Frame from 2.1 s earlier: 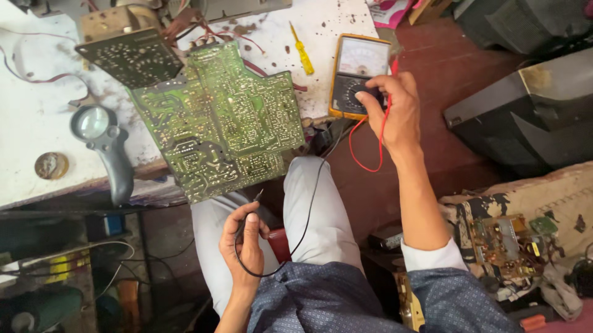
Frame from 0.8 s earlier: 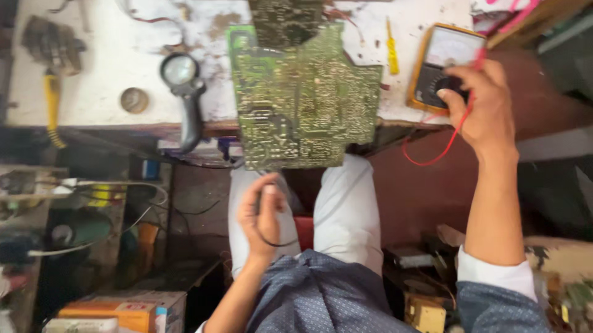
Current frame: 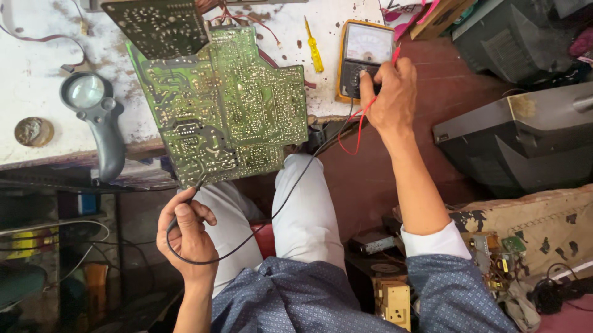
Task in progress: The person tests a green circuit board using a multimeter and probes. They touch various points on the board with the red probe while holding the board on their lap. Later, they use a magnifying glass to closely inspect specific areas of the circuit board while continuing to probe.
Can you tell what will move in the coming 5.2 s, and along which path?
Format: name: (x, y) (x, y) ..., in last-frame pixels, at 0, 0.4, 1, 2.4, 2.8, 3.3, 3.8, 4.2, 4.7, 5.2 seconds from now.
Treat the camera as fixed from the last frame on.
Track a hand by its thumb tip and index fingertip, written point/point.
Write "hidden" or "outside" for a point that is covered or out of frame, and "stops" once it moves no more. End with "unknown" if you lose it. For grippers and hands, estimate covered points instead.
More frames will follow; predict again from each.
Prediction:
red multimeter probe: (396, 56) (393, 58) (396, 64) outside outside outside outside outside (330, 135) (244, 116)
black multimeter probe: (192, 195) (192, 196) (216, 205) outside outside outside outside outside hidden hidden
left hand: (182, 206)/(191, 191) (182, 205)/(192, 191) (227, 206)/(229, 189) (234, 235)/(228, 209) (231, 231)/(227, 212) (225, 235)/(225, 217) (226, 237)/(226, 219) (232, 246)/(232, 230) (244, 270)/(237, 273) (245, 280)/(230, 313)
right hand: (364, 74)/(379, 82) (364, 72)/(377, 83) (364, 82)/(373, 67) outside outside outside outside outside (339, 142)/(345, 126) (246, 124)/(250, 113)

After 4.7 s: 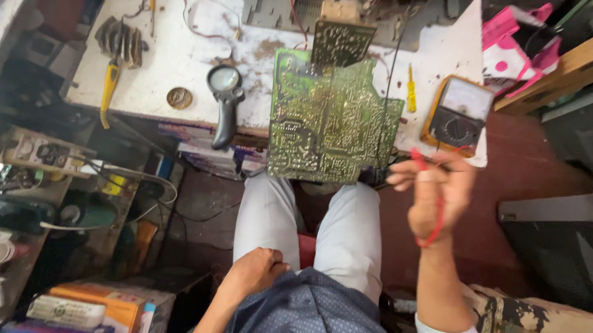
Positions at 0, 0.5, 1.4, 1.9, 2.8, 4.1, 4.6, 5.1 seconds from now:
red multimeter probe: (421, 162) (346, 127) (323, 91) (323, 89) (321, 88) (328, 96) (324, 92) (323, 88)
left hand: (287, 266)/(279, 268) (281, 278)/(259, 304) (283, 269)/(261, 297) (285, 272)/(266, 284) (282, 273)/(260, 288) (284, 269)/(259, 298) (285, 270)/(261, 299) (285, 269)/(264, 297)
right hand: (428, 169)/(437, 158) (345, 134)/(352, 125) (320, 95)/(326, 95) stops

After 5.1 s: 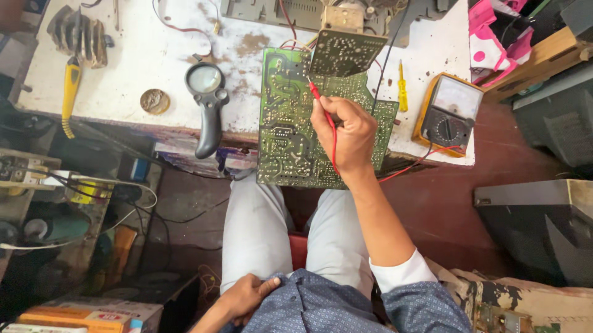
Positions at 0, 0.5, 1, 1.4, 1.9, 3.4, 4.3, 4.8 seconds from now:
red multimeter probe: (318, 96) (322, 89) (321, 88) (320, 87) (330, 106) (319, 103) (358, 118) (444, 136)
right hand: (316, 103)/(324, 103) (320, 94)/(327, 95) (317, 89)/(323, 88) (316, 89)/(323, 88) (328, 108)/(335, 110) (316, 115)/(324, 112) (360, 127)/(368, 117) (434, 144)/(437, 138)

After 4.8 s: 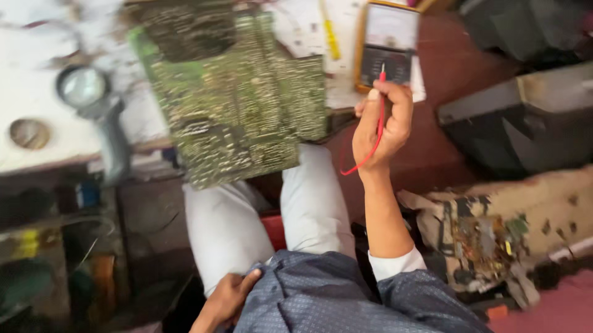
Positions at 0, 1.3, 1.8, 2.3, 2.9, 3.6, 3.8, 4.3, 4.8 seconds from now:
red multimeter probe: (382, 83) (312, 109) (268, 102) (266, 89) (261, 91) stops
left hand: (260, 271)/(249, 301) (261, 264)/(248, 300) (261, 265)/(249, 300) (262, 264)/(249, 300) (264, 265)/(247, 290) (262, 265)/(252, 293) (262, 265)/(255, 292) (262, 263)/(246, 283) (261, 265)/(251, 299)
right hand: (374, 96)/(375, 88) (316, 112)/(318, 94) (262, 101)/(266, 95) (262, 90)/(265, 85) (258, 93)/(265, 90) stops

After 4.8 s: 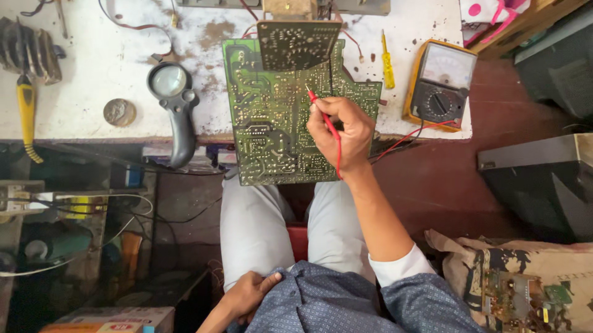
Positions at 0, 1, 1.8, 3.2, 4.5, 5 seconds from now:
red multimeter probe: (318, 105) (315, 119) (318, 120) (304, 129) stops
right hand: (313, 107)/(320, 105) (311, 118)/(319, 119) (313, 122)/(321, 121) (299, 129)/(304, 129) (299, 133)/(304, 131) (303, 127)/(307, 126)

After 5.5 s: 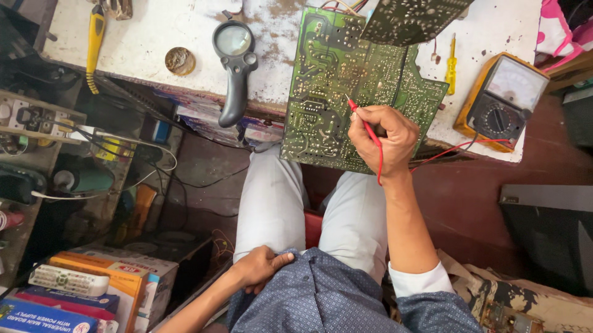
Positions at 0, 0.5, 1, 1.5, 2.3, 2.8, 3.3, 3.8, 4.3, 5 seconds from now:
red multimeter probe: (359, 114) (349, 114) (341, 105) (337, 106) (338, 108) (340, 105) (340, 105) (341, 105) (354, 109) (388, 117)
left hand: (292, 254)/(266, 281) (292, 254)/(266, 281) (291, 253)/(267, 278) (288, 257)/(267, 275) (289, 259)/(265, 275) (290, 255)/(265, 280) (291, 255)/(267, 280) (291, 255)/(266, 281) (221, 130)/(213, 143) (251, 115)/(240, 99)
right hand: (355, 113)/(361, 113) (344, 111)/(354, 105) (336, 105)/(346, 107) (331, 108)/(340, 105) (333, 110)/(343, 109) (335, 106)/(347, 107) (336, 106)/(346, 108) (337, 105)/(346, 107) (350, 109)/(359, 111) (386, 117)/(395, 122)

